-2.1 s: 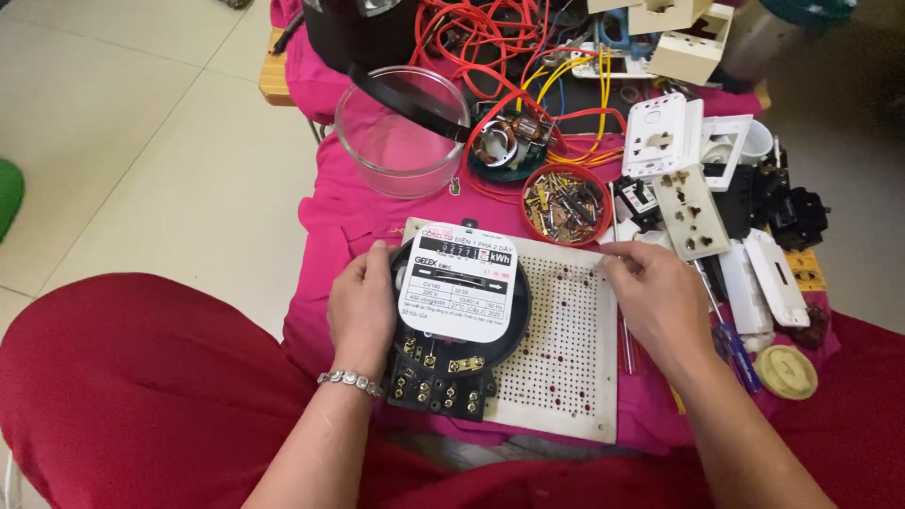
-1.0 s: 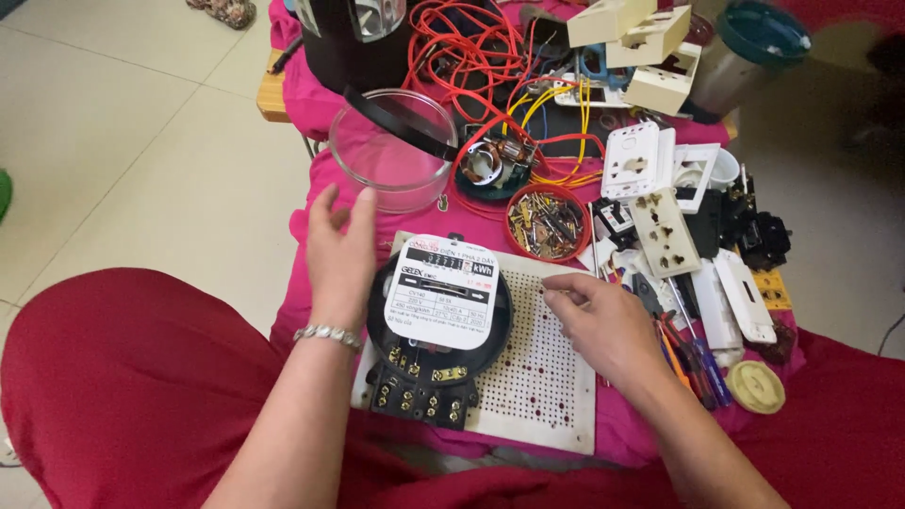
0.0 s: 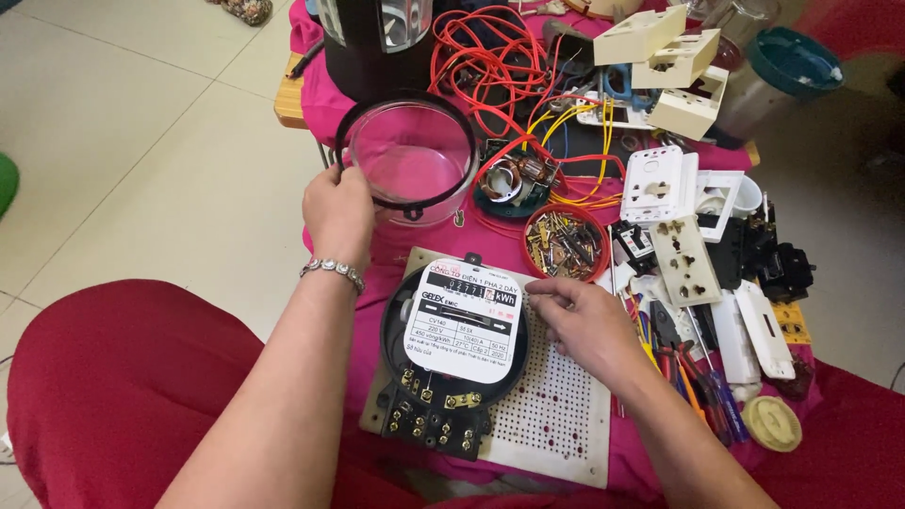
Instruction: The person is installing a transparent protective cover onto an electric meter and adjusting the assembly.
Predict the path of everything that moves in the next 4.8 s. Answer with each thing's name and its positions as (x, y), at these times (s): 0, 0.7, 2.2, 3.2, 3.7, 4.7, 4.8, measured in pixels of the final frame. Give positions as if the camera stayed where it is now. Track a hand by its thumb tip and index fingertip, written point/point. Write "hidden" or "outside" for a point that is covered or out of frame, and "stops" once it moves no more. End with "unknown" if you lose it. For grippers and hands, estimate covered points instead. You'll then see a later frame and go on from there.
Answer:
transparent glass meter cover: (410, 167) (410, 167) (405, 128) (405, 157) (388, 173) (380, 195) (381, 194)
black retaining ring: (406, 151) (382, 143) (282, 185) (389, 176) (373, 210) stops
left hand: (364, 175)/(369, 168) (348, 198)/(335, 182) (298, 243)/(242, 214) (384, 218)/(329, 172) (342, 185)/(328, 198) (348, 189)/(319, 196) (349, 188)/(319, 196)
right hand: (542, 308)/(532, 296) (537, 257)/(533, 249) (464, 169)/(476, 126) (464, 179)/(475, 141) (445, 190)/(455, 156) (428, 164)/(460, 177) (432, 155)/(467, 179)

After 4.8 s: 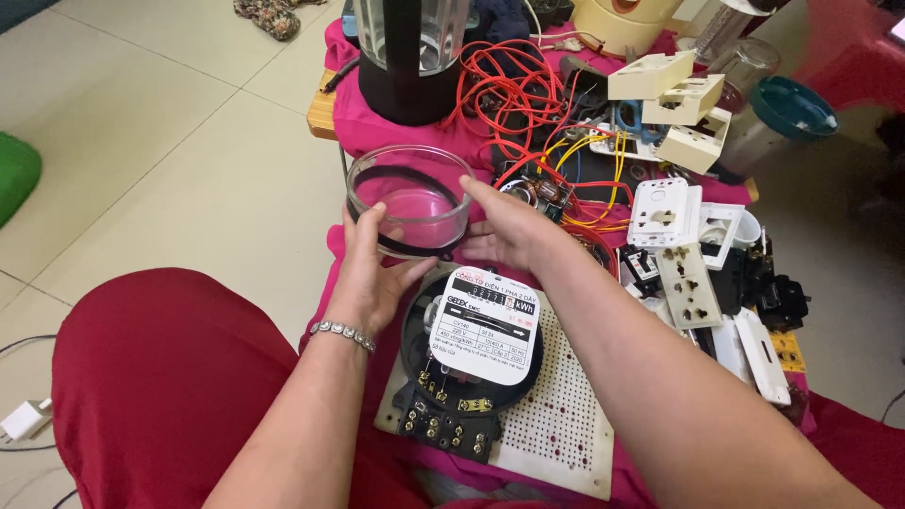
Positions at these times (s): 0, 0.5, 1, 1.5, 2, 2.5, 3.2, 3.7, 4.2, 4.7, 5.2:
transparent glass meter cover: (409, 199) (415, 190) (420, 149) (413, 150) (370, 160) (345, 161) (419, 125) (463, 135) (514, 204) (532, 275) (503, 289)
black retaining ring: (407, 211) (415, 186) (420, 148) (416, 150) (383, 157) (333, 173) (433, 134) (463, 150) (505, 226) (509, 295) (488, 310)
left hand: (381, 192)/(346, 199) (388, 185)/(344, 173) (397, 184)/(340, 135) (315, 167)/(348, 146) (285, 179)/(391, 149) (253, 175)/(357, 154) (300, 151)/(360, 141) (371, 170)/(402, 188) (389, 207)/(423, 231) (408, 250)/(434, 266) (400, 283)/(423, 280)
right hand: (457, 169)/(483, 195) (458, 198)/(482, 172) (477, 177)/(488, 138) (481, 182)/(486, 136) (440, 212)/(423, 185) (436, 143)/(418, 135) (523, 114)/(510, 122) (577, 153)/(543, 147) (614, 269)/(591, 226) (609, 336)/(591, 298) (580, 345)/(567, 318)

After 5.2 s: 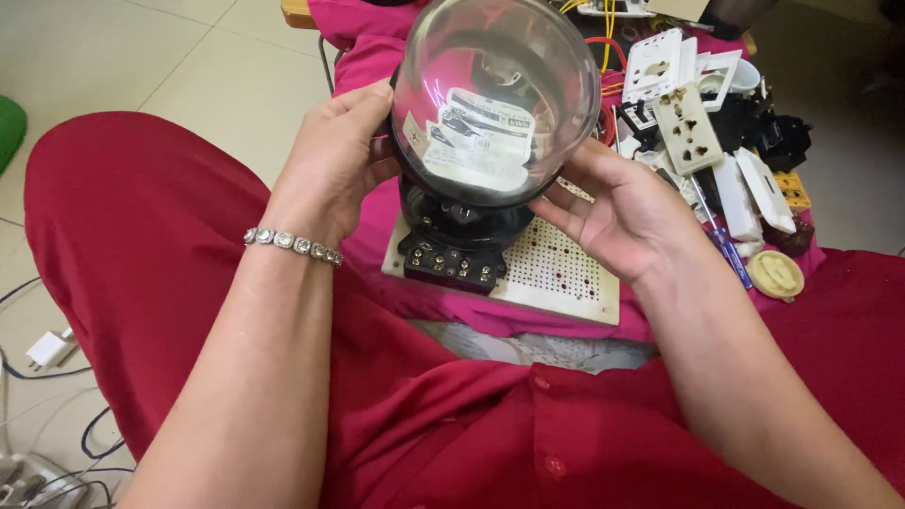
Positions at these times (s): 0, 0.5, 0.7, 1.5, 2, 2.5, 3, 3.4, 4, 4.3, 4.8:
transparent glass meter cover: (493, 99) (494, 101) (491, 103) (483, 137) (489, 141) (485, 146) (487, 142) (483, 147) (484, 150) (487, 149) (475, 149)
black retaining ring: (482, 126) (482, 128) (480, 131) (474, 164) (479, 170) (478, 171) (479, 168) (474, 174) (477, 177) (479, 175) (472, 169)
left hand: (393, 88)/(416, 97) (392, 87)/(422, 96) (393, 89)/(419, 107) (400, 132)/(406, 141) (397, 139)/(406, 146) (399, 152)/(413, 161) (397, 145)/(408, 152) (396, 152)/(405, 147) (392, 157)/(404, 152) (394, 155)/(406, 150) (395, 71)/(423, 97)
right hand: (574, 152)/(560, 141) (573, 147)/(559, 143) (570, 151)/(556, 145) (559, 169)/(549, 157) (555, 174)/(545, 161) (551, 170)/(543, 155) (555, 170)/(546, 159) (551, 174)/(543, 168) (548, 182)/(537, 175) (553, 179)/(547, 171) (544, 179)/(532, 169)

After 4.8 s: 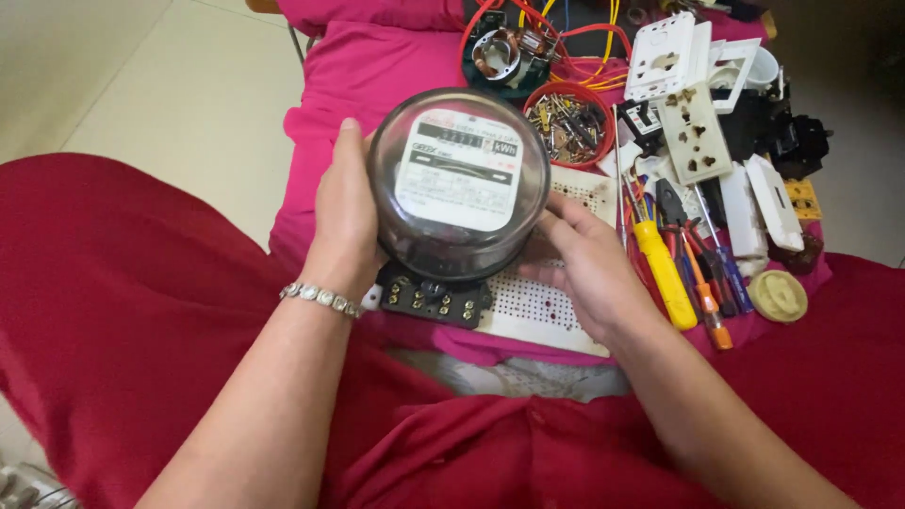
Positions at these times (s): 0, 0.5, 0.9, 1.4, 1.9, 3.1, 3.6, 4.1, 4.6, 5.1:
transparent glass meter cover: (458, 182) (459, 187) (456, 199) (463, 202) (467, 214) (465, 216) (467, 220) (468, 223) (473, 227) (472, 233)
black retaining ring: (455, 205) (456, 202) (454, 212) (460, 212) (463, 225) (462, 227) (463, 231) (463, 235) (467, 238) (466, 244)
small metal screw: hidden hidden hidden hidden hidden hidden hidden (575, 146) (508, 115) (493, 126)
left hand: (357, 112)/(398, 125) (353, 97)/(397, 122) (402, 127)/(414, 122) (376, 124)/(412, 137) (379, 128)/(412, 150) (387, 127)/(418, 160) (385, 134)/(418, 161) (379, 144)/(418, 155) (375, 142)/(422, 155) (375, 144)/(425, 158)
right hand: (537, 211)/(524, 194) (541, 212)/(526, 197) (537, 215)/(525, 201) (547, 218)/(524, 207) (550, 201)/(526, 200) (590, 181)/(587, 178) (581, 163)/(567, 155) (586, 155)/(583, 144) (519, 124)/(516, 110) (505, 124)/(500, 105)

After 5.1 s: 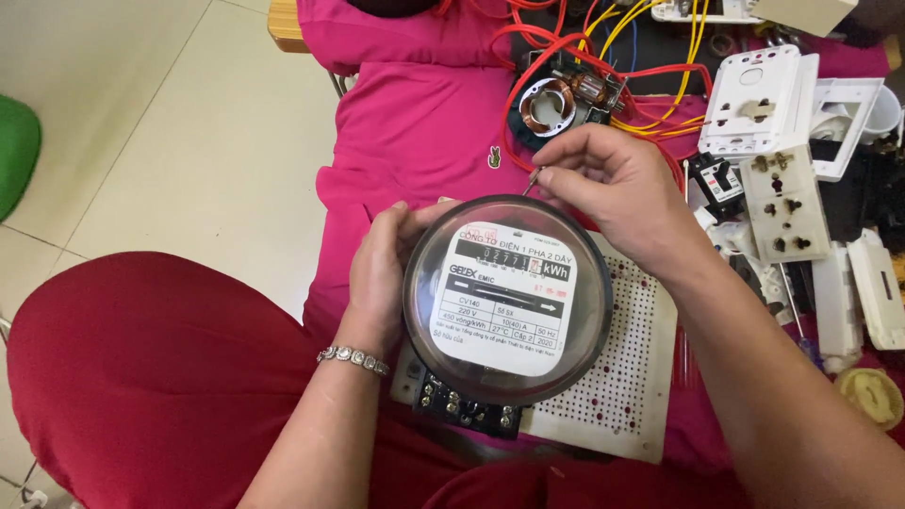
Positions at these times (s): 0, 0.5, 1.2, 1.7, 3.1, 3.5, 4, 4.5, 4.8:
right hand: (546, 180)/(540, 155) (526, 204)/(511, 194) (516, 213)/(509, 201) (516, 217)/(508, 209) (512, 210)/(503, 206) (512, 215)/(506, 210) (514, 210)/(510, 208) (521, 207)/(512, 201) (515, 211)/(507, 206)

